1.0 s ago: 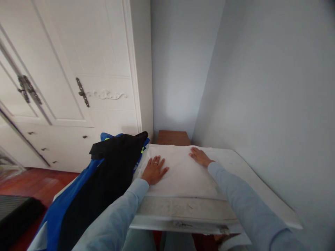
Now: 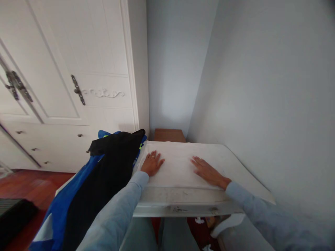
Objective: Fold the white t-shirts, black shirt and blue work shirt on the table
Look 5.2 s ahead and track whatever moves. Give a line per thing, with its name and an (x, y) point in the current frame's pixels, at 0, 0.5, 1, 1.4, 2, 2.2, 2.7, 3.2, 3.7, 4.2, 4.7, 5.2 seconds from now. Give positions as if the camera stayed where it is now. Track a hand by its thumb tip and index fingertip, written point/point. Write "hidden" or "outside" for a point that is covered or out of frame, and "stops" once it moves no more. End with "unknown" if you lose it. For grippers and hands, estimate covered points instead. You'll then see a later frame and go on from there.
white t-shirt: (178, 165) (178, 165) (178, 165) (183, 169) (214, 176) (222, 177) (223, 176) (222, 179) (222, 177) (228, 176) stops
black shirt: (107, 174) (107, 174) (107, 174) (107, 174) (107, 174) (107, 174) (107, 174) (107, 174) (107, 174) (107, 174) (107, 174) (101, 194)
left hand: (163, 159)/(160, 154) (155, 162)/(153, 156) (183, 190)/(179, 171) (177, 183)/(171, 170) (200, 162)/(192, 154) (208, 162)/(200, 154) (211, 163)/(205, 155) (211, 163)/(204, 155) (211, 163)/(204, 155) (205, 162)/(205, 157) (142, 158)/(139, 146) (111, 141)/(113, 144)
right hand: (195, 170)/(192, 160) (217, 195)/(211, 180) (192, 164)/(189, 157) (189, 154)/(189, 149) (235, 183)/(236, 176) (251, 199)/(246, 192) (229, 171)/(230, 163) (215, 146)/(218, 146) (204, 142)/(206, 144) (198, 150)/(195, 150) (196, 178)/(192, 178) (188, 191)/(184, 190)

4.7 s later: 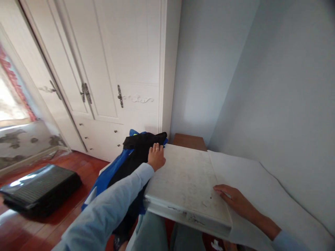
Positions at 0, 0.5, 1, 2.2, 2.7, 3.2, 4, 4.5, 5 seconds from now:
black shirt: (133, 167) (133, 180) (153, 181) (161, 209) (153, 209) (136, 221) outside (196, 190) (211, 172)
left hand: (164, 158)/(162, 147) (140, 139)/(141, 142) (202, 202)/(202, 198) (178, 188)/(185, 179) (175, 156)/(188, 143) (147, 104)/(169, 90) (140, 146)/(131, 145) (154, 147)/(149, 143) (143, 137)/(136, 135)
right hand: (217, 191)/(213, 190) (208, 201)/(203, 200) (201, 186)/(196, 176) (208, 187)/(203, 177) (174, 206)/(165, 180) (158, 238)/(153, 210) outside/(330, 115) (242, 126)/(247, 131) (271, 132)/(274, 138)

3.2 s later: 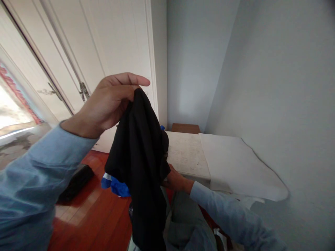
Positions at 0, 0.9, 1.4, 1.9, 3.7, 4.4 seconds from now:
black shirt: (140, 160) (183, 160) (181, 155) (190, 143) (182, 169) (182, 165)
left hand: (138, 94)/(149, 86) (139, 125)/(133, 126) (150, 130)/(146, 128) (141, 123)/(135, 123) unknown
right hand: (157, 183)/(153, 170) (252, 92)/(252, 93) (217, 108)/(222, 112) (235, 110)/(240, 115) (246, 143)/(248, 146) (204, 150)/(203, 145)

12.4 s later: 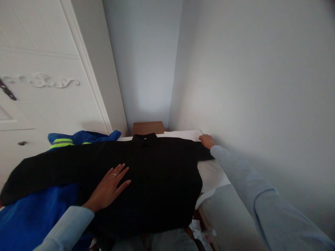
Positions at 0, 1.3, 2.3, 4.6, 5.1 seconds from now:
left hand: (128, 183)/(128, 168) (128, 183)/(128, 168) (128, 182)/(128, 168) (40, 161)/(38, 167) (16, 156)/(18, 163)
right hand: (201, 139)/(199, 140) (208, 140)/(207, 141) (213, 156)/(209, 155) (160, 176)/(159, 173) (161, 177)/(159, 174)

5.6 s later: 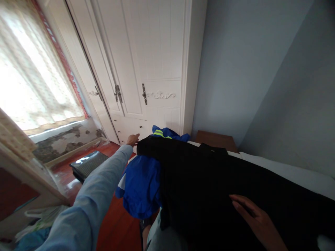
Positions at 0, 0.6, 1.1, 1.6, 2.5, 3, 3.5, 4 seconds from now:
black shirt: (212, 198) (212, 198) (212, 198) (213, 197) (216, 202) (217, 202) (214, 213) (213, 213)
right hand: (234, 203)/(230, 197) (234, 203)/(231, 198) (234, 203)/(230, 199) (232, 202)/(228, 198) outside outside unknown

